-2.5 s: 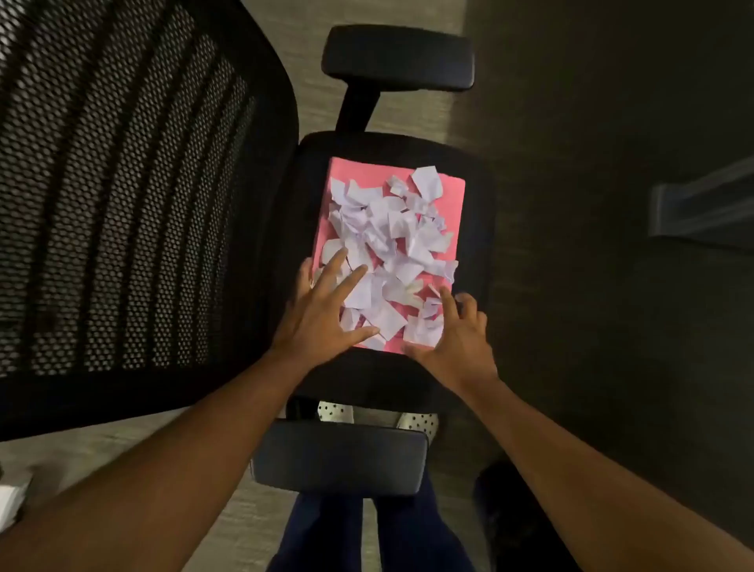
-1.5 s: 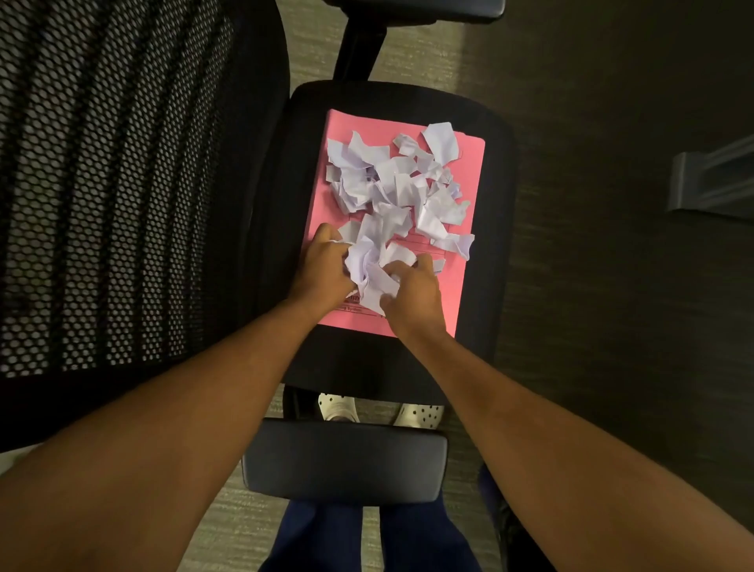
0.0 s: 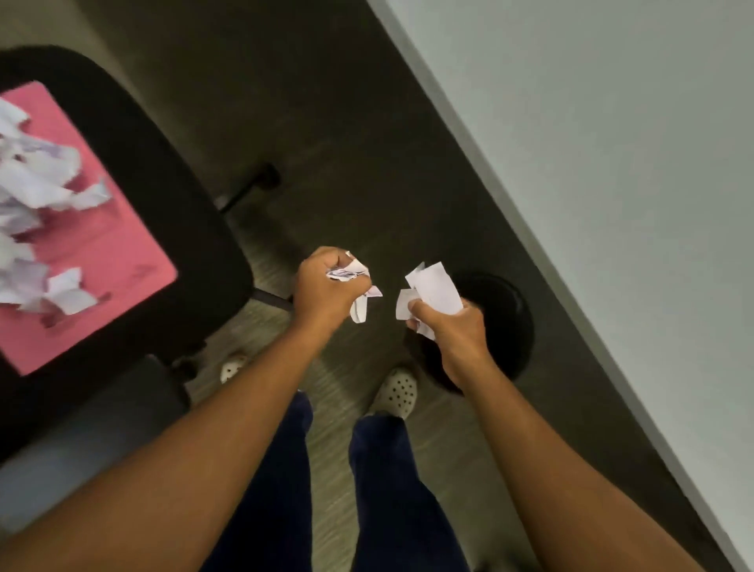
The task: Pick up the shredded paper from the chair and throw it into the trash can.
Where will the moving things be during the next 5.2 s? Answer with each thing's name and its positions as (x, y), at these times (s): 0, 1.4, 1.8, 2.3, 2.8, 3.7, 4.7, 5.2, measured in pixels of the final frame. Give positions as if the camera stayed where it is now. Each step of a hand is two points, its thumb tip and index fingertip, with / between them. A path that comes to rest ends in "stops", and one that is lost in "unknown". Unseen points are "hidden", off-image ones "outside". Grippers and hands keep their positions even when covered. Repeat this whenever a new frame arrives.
handful of white paper scraps: (29, 283) (29, 283) (29, 283) (21, 256) (1, 245) outside (422, 307) (458, 331)
handful of white paper scraps: (41, 177) (41, 177) (41, 177) (9, 195) (32, 204) (35, 182) (488, 333) (504, 368)
left hand: (366, 283)/(360, 277) (323, 279)/(339, 262) (73, 283)/outside (56, 271)/outside (33, 255)/(8, 236) outside (443, 297)/(417, 276) unknown
right hand: (409, 304)/(428, 297) (373, 305)/(363, 301) (99, 254)/(93, 206) outside (26, 245)/(2, 211) outside/(10, 190) (472, 340)/(462, 319) (508, 379)/(495, 369)

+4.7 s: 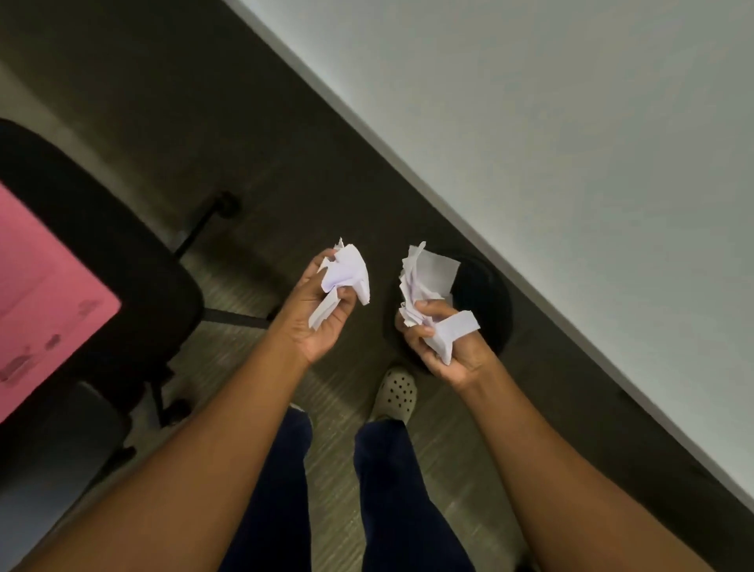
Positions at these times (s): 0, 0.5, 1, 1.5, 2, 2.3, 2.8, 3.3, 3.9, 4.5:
handful of white paper scraps: (342, 281) (406, 305) (446, 320) hidden hidden hidden hidden hidden hidden hidden
handful of white paper scraps: (431, 298) (478, 338) (466, 318) hidden hidden hidden hidden hidden hidden hidden
handful of white paper scraps: outside outside outside outside outside outside outside outside outside (23, 235)
right hand: (411, 308)/(401, 290) (482, 349)/(469, 341) (481, 334)/(481, 334) (391, 288)/(374, 293) (81, 216)/(89, 218) outside outside outside outside outside

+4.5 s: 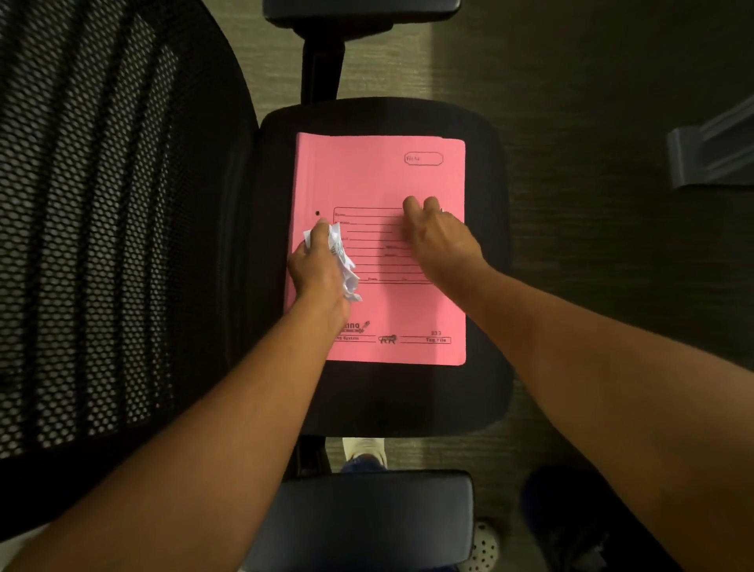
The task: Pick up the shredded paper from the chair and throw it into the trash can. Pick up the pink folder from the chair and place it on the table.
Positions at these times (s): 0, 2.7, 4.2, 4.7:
pink folder: (378, 248) (378, 248) (375, 243) (408, 251)
handful of white paper scraps: (337, 259) outside hidden hidden
handful of white paper scraps: (429, 228) outside hidden hidden
left hand: (327, 222)/(338, 237) outside (328, 270)/(284, 255) (338, 243)/(336, 236)
right hand: (417, 231)/(412, 206) outside (462, 329)/(458, 322) (511, 350)/(530, 323)

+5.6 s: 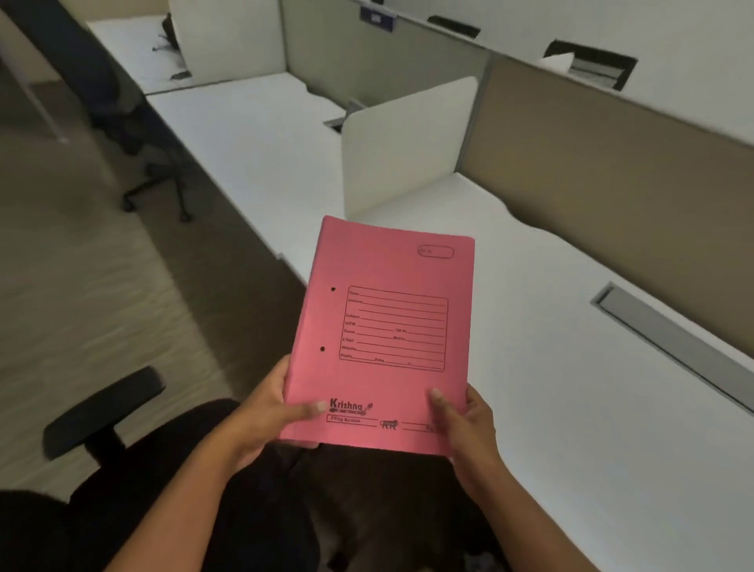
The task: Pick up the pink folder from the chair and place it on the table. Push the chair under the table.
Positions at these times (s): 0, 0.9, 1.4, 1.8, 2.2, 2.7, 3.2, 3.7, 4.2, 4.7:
pink folder: (385, 334) (471, 285) (460, 241) (451, 221) (446, 222) (448, 215) (449, 213) (448, 211) stops
left hand: (331, 407)/(320, 358) (419, 311)/(414, 303) (424, 255)/(422, 246) (419, 228)/(422, 220) (426, 233)/(411, 218) (449, 245)/(440, 233) (450, 241)/(441, 229) (450, 238)/(441, 225) (455, 265)/(452, 245) (453, 369)/(450, 332)
right hand: (431, 383)/(438, 373) (490, 354)/(493, 341) (464, 278)/(469, 274) (451, 248)/(457, 244) (456, 250)/(470, 244) (448, 256)/(453, 248) (448, 249)/(454, 242) (447, 247)/(454, 240) (476, 265)/(485, 250) (472, 380)/(476, 351)

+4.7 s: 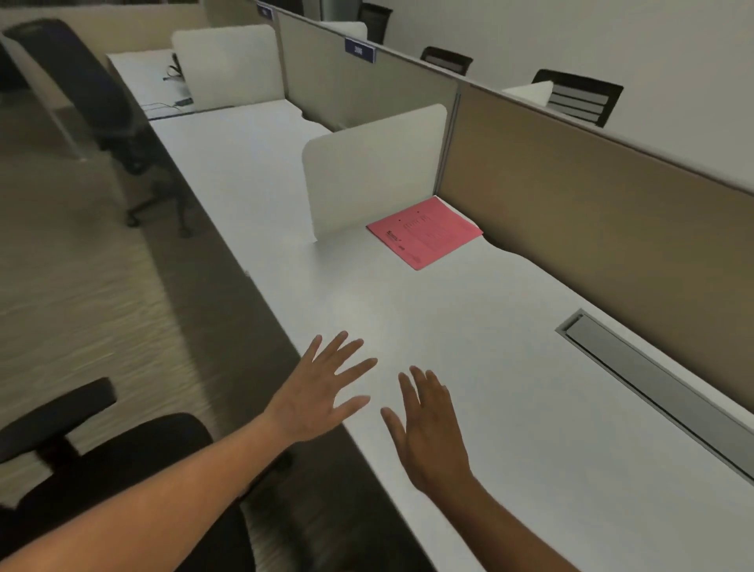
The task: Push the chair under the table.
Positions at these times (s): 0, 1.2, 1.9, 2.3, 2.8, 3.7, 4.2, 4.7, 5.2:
black mesh office chair: (118, 495) (118, 495) outside outside outside (157, 478) (176, 440) (197, 423) (196, 418)
left hand: (368, 395)/(373, 356) outside outside outside outside (134, 426)/(176, 392) (176, 391)/(209, 362) (211, 374)/(218, 348) (213, 367)/(242, 348)
right hand: (382, 407)/(400, 377) outside outside outside outside (103, 531)/(188, 469) (165, 475)/(235, 445) (217, 450)/(272, 427) (219, 443)/(275, 422)

